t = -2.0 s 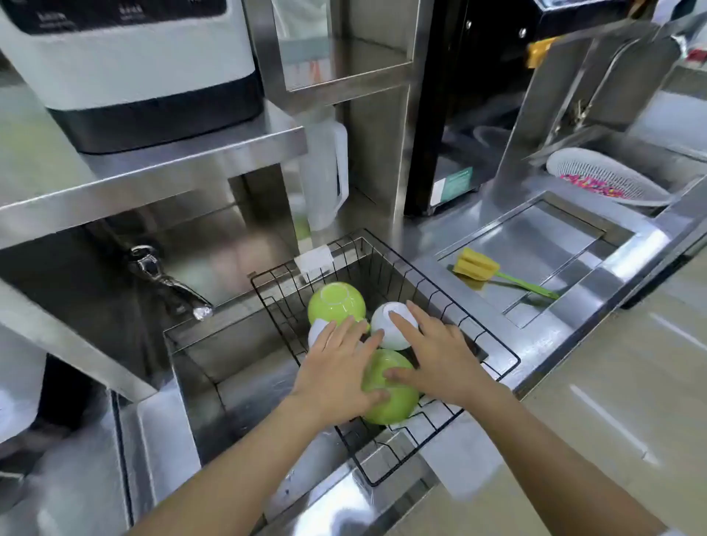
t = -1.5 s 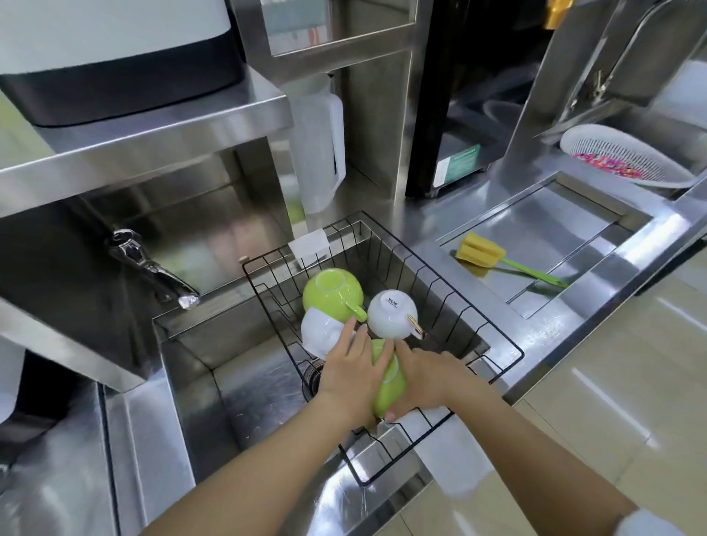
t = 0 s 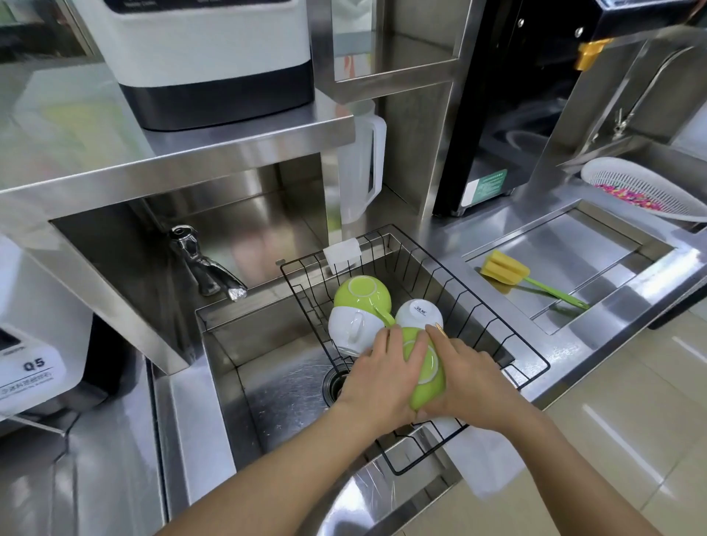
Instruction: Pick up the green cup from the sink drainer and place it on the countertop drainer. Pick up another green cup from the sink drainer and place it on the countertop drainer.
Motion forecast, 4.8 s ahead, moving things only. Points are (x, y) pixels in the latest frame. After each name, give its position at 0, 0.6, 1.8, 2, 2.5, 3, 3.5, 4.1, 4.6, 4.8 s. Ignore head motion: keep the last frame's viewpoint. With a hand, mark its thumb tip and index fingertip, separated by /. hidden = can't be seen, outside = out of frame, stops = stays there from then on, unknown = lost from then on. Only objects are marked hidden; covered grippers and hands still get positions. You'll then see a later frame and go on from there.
green cup: (415, 368) (292, 322) outside outside outside stops
left hand: (423, 407)/(421, 325) (315, 366)/(288, 267) outside outside outside (172, 331)/(177, 283) (376, 330)/(362, 283) (381, 320)/(360, 275) (377, 302)/(362, 282) (374, 301)/(371, 281)
right hand: (411, 410)/(425, 320) (294, 374)/(296, 257) outside outside outside (194, 330)/(208, 292) (377, 299)/(385, 283) (357, 313)/(372, 277) (361, 318)/(360, 269) (361, 314)/(361, 270)

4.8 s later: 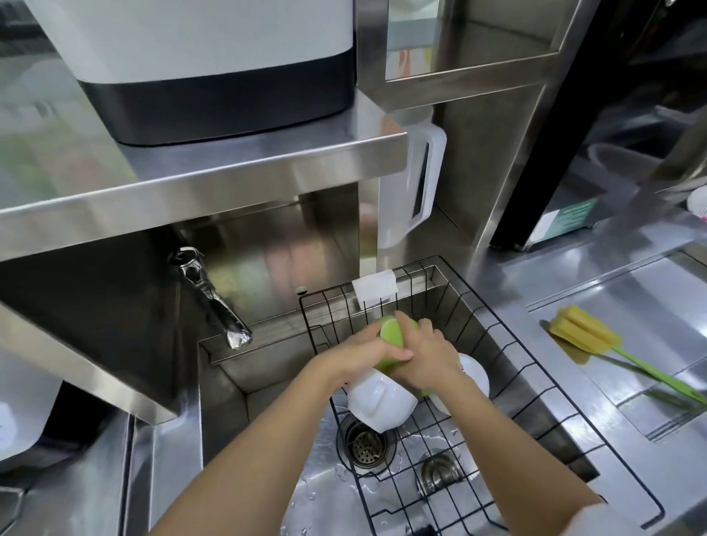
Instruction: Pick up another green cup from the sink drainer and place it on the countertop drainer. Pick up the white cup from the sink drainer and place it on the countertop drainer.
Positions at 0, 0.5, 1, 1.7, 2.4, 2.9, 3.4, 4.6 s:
green cup: (390, 341) (413, 306) (439, 277) outside outside outside outside outside
left hand: (409, 360)/(407, 330) (438, 332)/(418, 285) (435, 272)/(413, 243) outside outside outside (12, 499)/(27, 380) (411, 422)/(358, 340)
right hand: (390, 367)/(396, 310) (399, 344)/(431, 277) (406, 329)/(477, 245) outside outside outside (63, 481)/(140, 347) (389, 369)/(394, 380)

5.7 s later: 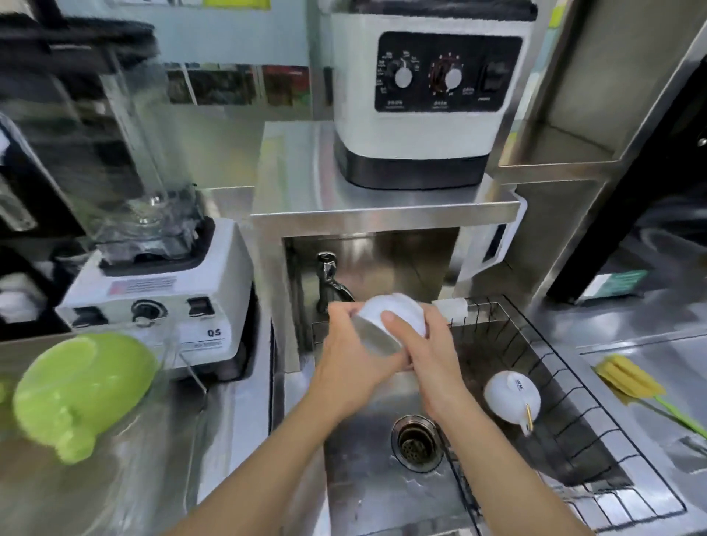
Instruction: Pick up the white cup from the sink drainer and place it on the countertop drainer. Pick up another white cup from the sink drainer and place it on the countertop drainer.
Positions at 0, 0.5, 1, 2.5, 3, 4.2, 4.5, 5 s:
plain white cup: (389, 324) (137, 366) outside outside outside stops
white cup with logo and gold handle: (511, 397) (511, 397) hidden hidden hidden (513, 396) (510, 404) (495, 368)
left hand: (420, 353)/(367, 310) (161, 415)/(113, 348) outside outside outside (519, 431)/(507, 354) (513, 426)/(505, 369) (521, 404)/(494, 355)
right hand: (384, 317)/(394, 302) (97, 407)/(146, 335) outside outside outside (507, 423)/(541, 371) (507, 428)/(525, 387) (489, 404)/(503, 338)

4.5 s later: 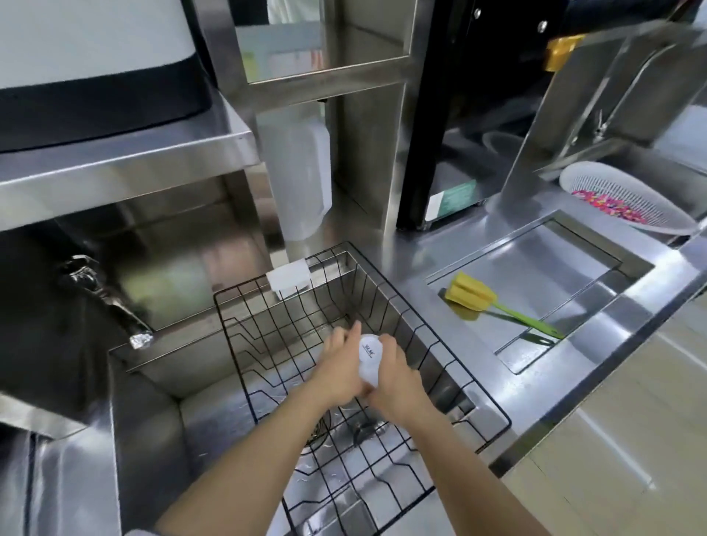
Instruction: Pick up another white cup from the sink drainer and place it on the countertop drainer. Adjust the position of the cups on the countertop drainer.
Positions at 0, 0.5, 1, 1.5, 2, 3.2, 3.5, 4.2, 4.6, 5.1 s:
white cup with logo and gold handle: (369, 359) (311, 349) outside hidden hidden outside outside outside outside outside
left hand: (371, 384)/(359, 324) (338, 384)/(311, 331) outside unknown
right hand: (363, 391)/(376, 339) (315, 390)/(316, 307) outside unknown

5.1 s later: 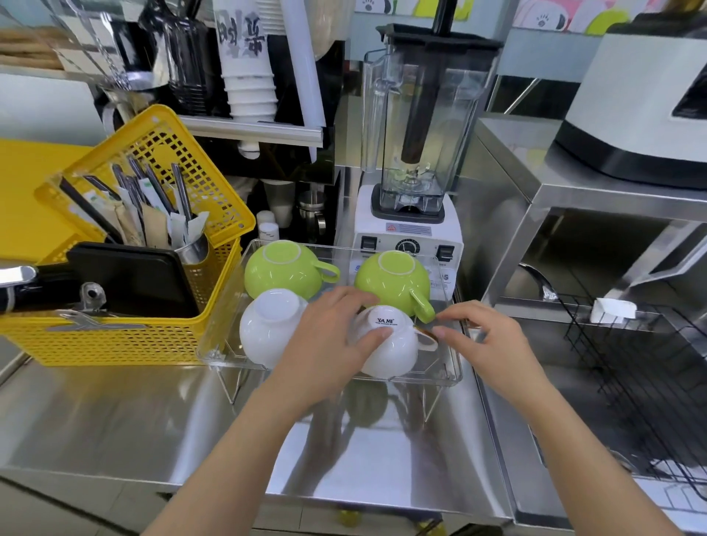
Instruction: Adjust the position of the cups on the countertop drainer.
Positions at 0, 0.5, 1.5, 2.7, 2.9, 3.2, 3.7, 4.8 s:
green cup: (392, 283) (396, 283) (383, 281) (370, 280) stops
left hand: (391, 323)/(383, 294) (412, 249)/(407, 228) (385, 281)/(372, 241) (304, 341)/(276, 284) (294, 338)/(274, 278) (295, 339)/(273, 278) (270, 255)/(269, 231) (277, 261)/(275, 239)
right hand: (434, 330)/(433, 322) (415, 319)/(426, 302) (425, 286)/(420, 273) (313, 311)/(327, 321) (310, 324)/(321, 327) (307, 323)/(323, 325) (334, 274)/(331, 276) (327, 261)/(330, 273)

